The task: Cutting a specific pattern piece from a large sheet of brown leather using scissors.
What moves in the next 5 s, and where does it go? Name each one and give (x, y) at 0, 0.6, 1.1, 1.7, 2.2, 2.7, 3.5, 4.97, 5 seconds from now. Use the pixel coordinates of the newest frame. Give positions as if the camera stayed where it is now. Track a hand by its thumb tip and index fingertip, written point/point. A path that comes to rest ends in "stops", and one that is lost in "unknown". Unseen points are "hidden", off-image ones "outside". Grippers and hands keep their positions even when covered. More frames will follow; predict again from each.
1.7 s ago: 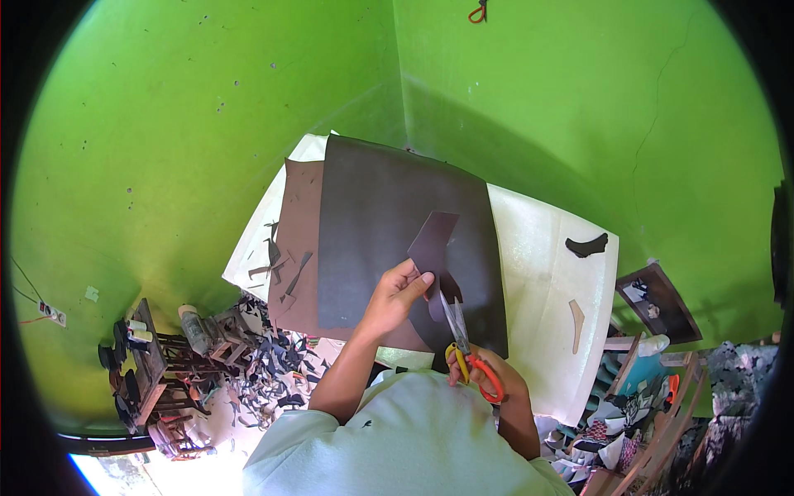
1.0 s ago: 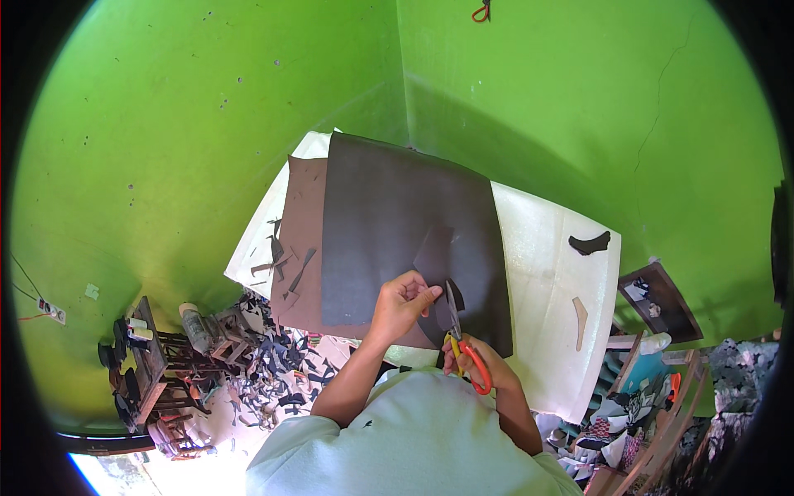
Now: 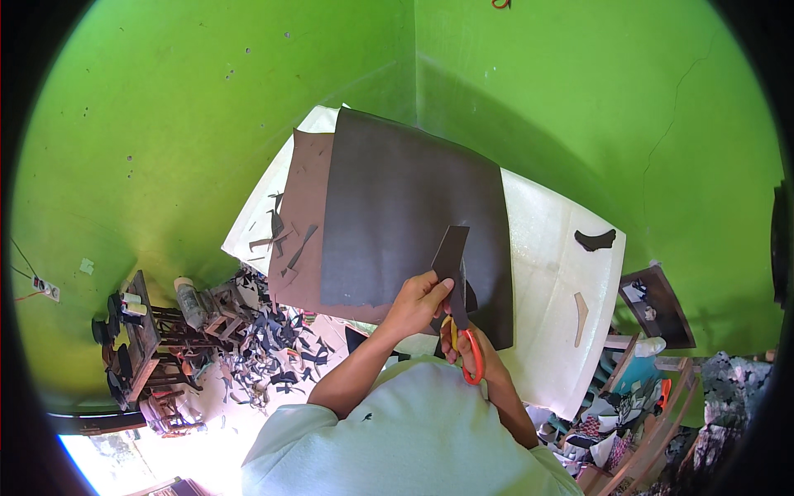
curved dark leather pattern piece: (449, 270) (454, 272) (453, 276) (452, 269) (451, 275) (455, 279) (458, 283) (458, 294) (458, 292)
left hand: (450, 279)/(449, 295) (456, 281)/(449, 299) (455, 287)/(447, 304) (455, 281)/(452, 295) (450, 284)/(445, 302) (456, 291)/(444, 309) (459, 300)/(447, 317) (456, 293)/(451, 293) (456, 291)/(450, 293)
right hand: (460, 339)/(445, 333) (464, 339)/(446, 338) (463, 339)/(448, 340) (454, 333)/(451, 329) (457, 334)/(442, 328) (463, 339)/(443, 329) (463, 348)/(445, 325) (452, 359)/(443, 328) (454, 357)/(443, 328)

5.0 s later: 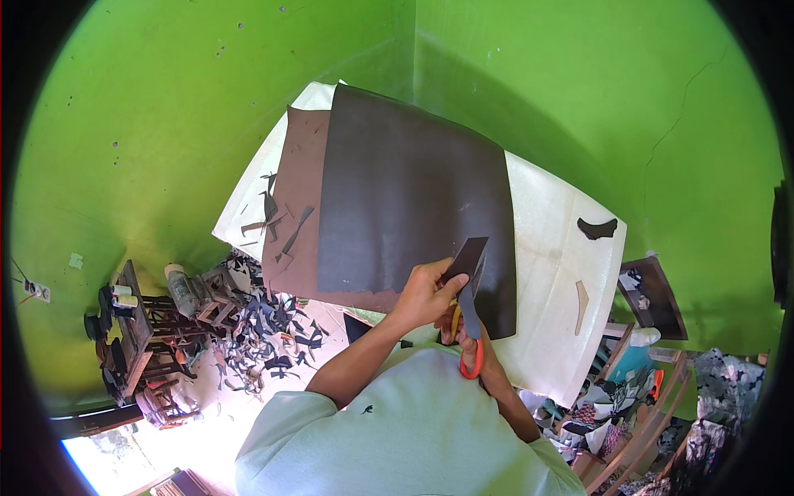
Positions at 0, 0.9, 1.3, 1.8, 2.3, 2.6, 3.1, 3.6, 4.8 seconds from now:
scissors with red and yellow handles: (468, 326) (468, 328) (465, 325) (463, 310) (486, 299) (498, 303) (495, 304) (440, 273) (318, 298)
curved dark leather pattern piece: (465, 279) (467, 281) (460, 275) (401, 228) (401, 237) (392, 243) (371, 249) (319, 227) (259, 209)
thin tapered leather offcut: hidden hidden hidden hidden (437, 242) (432, 250) (410, 253) (353, 236) (279, 215)
left hand: (463, 278)/(457, 279) (465, 278)/(462, 284) (461, 274)/(463, 276) (400, 223)/(406, 222) (399, 230)/(409, 223) (389, 235)/(400, 225) (367, 244)/(380, 233) (315, 229)/(329, 222) (259, 214)/(271, 207)
right hand: (462, 347)/(448, 315) (466, 349)/(448, 311) (443, 340)/(446, 308) (453, 329)/(460, 325) (482, 315)/(476, 306) (494, 323)/(485, 309) (480, 343)/(473, 294) (444, 328)/(414, 258) (305, 355)/(320, 305)

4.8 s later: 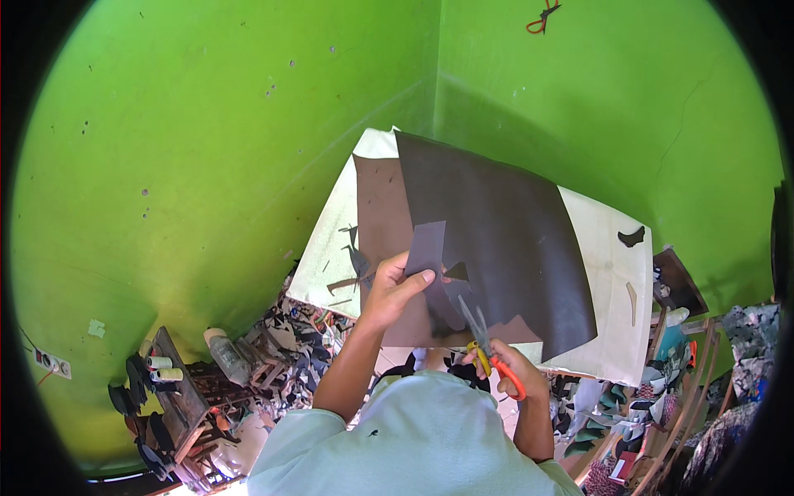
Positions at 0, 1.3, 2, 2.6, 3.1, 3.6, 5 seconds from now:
scissors with red and yellow handles: (484, 343) (448, 325) (448, 324) (439, 324) (441, 326) (445, 326) (452, 323)
curved dark leather pattern piece: (428, 269) (429, 286) (436, 282) (425, 286) (425, 290) (428, 291) (437, 296)
left hand: (432, 274)/(440, 266) (434, 291)/(436, 296) (439, 286)/(443, 292) (426, 292)/(430, 299) (428, 297)/(430, 307) (432, 301)/(438, 305) (438, 283)/(433, 280)
right hand: (497, 395)/(474, 351) (442, 351)/(438, 335) (438, 354)/(438, 334) (429, 361)/(430, 329) (439, 363)/(428, 331) (445, 358)/(430, 336) (452, 350)/(441, 334)

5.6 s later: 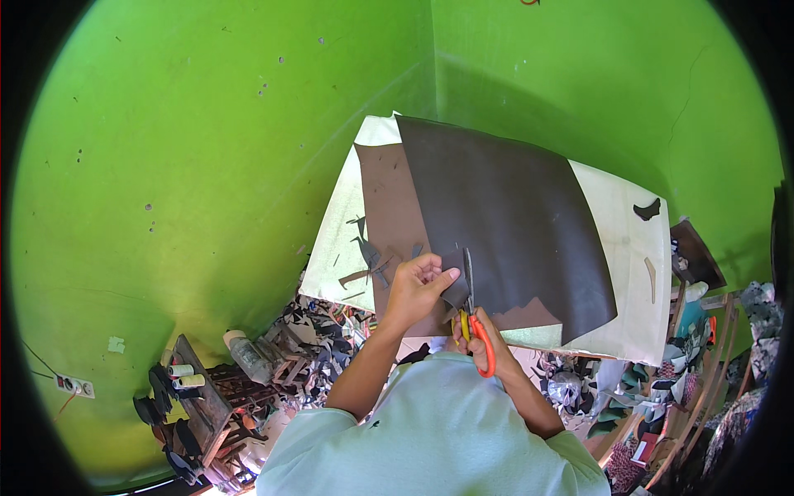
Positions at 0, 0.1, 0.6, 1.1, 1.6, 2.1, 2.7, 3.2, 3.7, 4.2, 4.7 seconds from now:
scissors with red and yellow handles: (471, 310) (473, 310) (484, 311) (494, 315) (499, 321) (500, 326) (502, 325) (502, 321) (504, 312) (551, 298) (565, 305)
curved dark leather pattern piece: (455, 286) (457, 286) (468, 292) (482, 300) (488, 309) (488, 318) (489, 322) (488, 324) (489, 315) (515, 306) (532, 284)
left hand: (455, 269)/(445, 276) (457, 272)/(447, 279) (472, 275)/(457, 281) (487, 282)/(466, 289) (494, 293)/(476, 298) (497, 303)/(483, 306) (497, 309)/(481, 309) (497, 310)/(482, 309) (500, 299)/(484, 301) (525, 289)/(510, 289) (553, 268)/(550, 268)
right hand: (463, 341)/(462, 326) (467, 342)/(464, 325) (481, 342)/(475, 327) (492, 347)/(478, 325) (494, 353)/(485, 329) (495, 357)/(484, 335) (499, 357)/(492, 331) (500, 353)/(486, 332) (504, 342)/(492, 324) (565, 319)/(527, 304) (567, 332)/(552, 309)

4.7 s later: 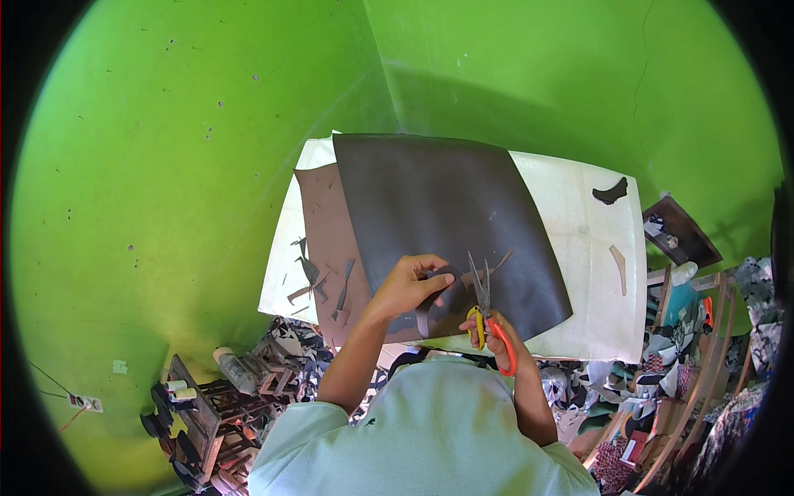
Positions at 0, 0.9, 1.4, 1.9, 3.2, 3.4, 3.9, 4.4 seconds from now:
scissors with red and yellow handles: (484, 312) (498, 313) (500, 312) (502, 316) (498, 306) (493, 307) (469, 308) (433, 316)
curved dark leather pattern piece: (431, 295) (450, 305) (451, 310) (454, 313) (456, 314) (448, 313) (422, 311) (386, 321)
left hand: (452, 277)/(452, 276) (482, 288)/(479, 284) (486, 289)/(480, 290) (490, 293)/(484, 295) (489, 294)/(484, 295) (482, 289)/(477, 293) (459, 286)/(454, 293) (424, 297)/(418, 303)
right hand: (482, 342)/(474, 316) (498, 337)/(489, 322) (505, 340)/(493, 326) (507, 342)/(492, 328) (498, 333)/(490, 318) (493, 335)/(484, 318) (466, 336)/(463, 319) (424, 349)/(431, 329)

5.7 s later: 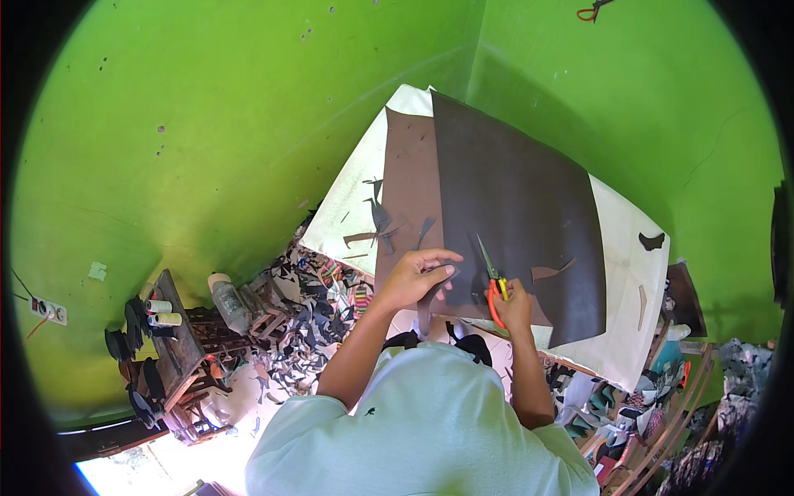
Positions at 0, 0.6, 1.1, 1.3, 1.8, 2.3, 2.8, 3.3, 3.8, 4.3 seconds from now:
scissors with red and yellow handles: (494, 278) (501, 263) stops
curved dark leather pattern piece: (429, 295) (474, 278) (535, 286) (560, 290) (619, 281) (647, 241) stops
left hand: (455, 272)/(460, 266) (478, 261)/(479, 254) (525, 264)/(519, 261) (545, 277)/(540, 274) (607, 275)/(600, 273) (633, 244)/(628, 239) (605, 245)/(603, 245) (444, 267)/(441, 264) (445, 286)/(435, 271) (466, 289)/(459, 276)
right hand: (492, 290)/(505, 291) (510, 285)/(512, 277) (541, 302)/(545, 299) (574, 299)/(577, 299) (626, 282)/(625, 283) (654, 238)/(656, 240) (647, 268)/(647, 268) (571, 303)/(572, 300) (504, 293)/(513, 274) (506, 292)/(514, 282)

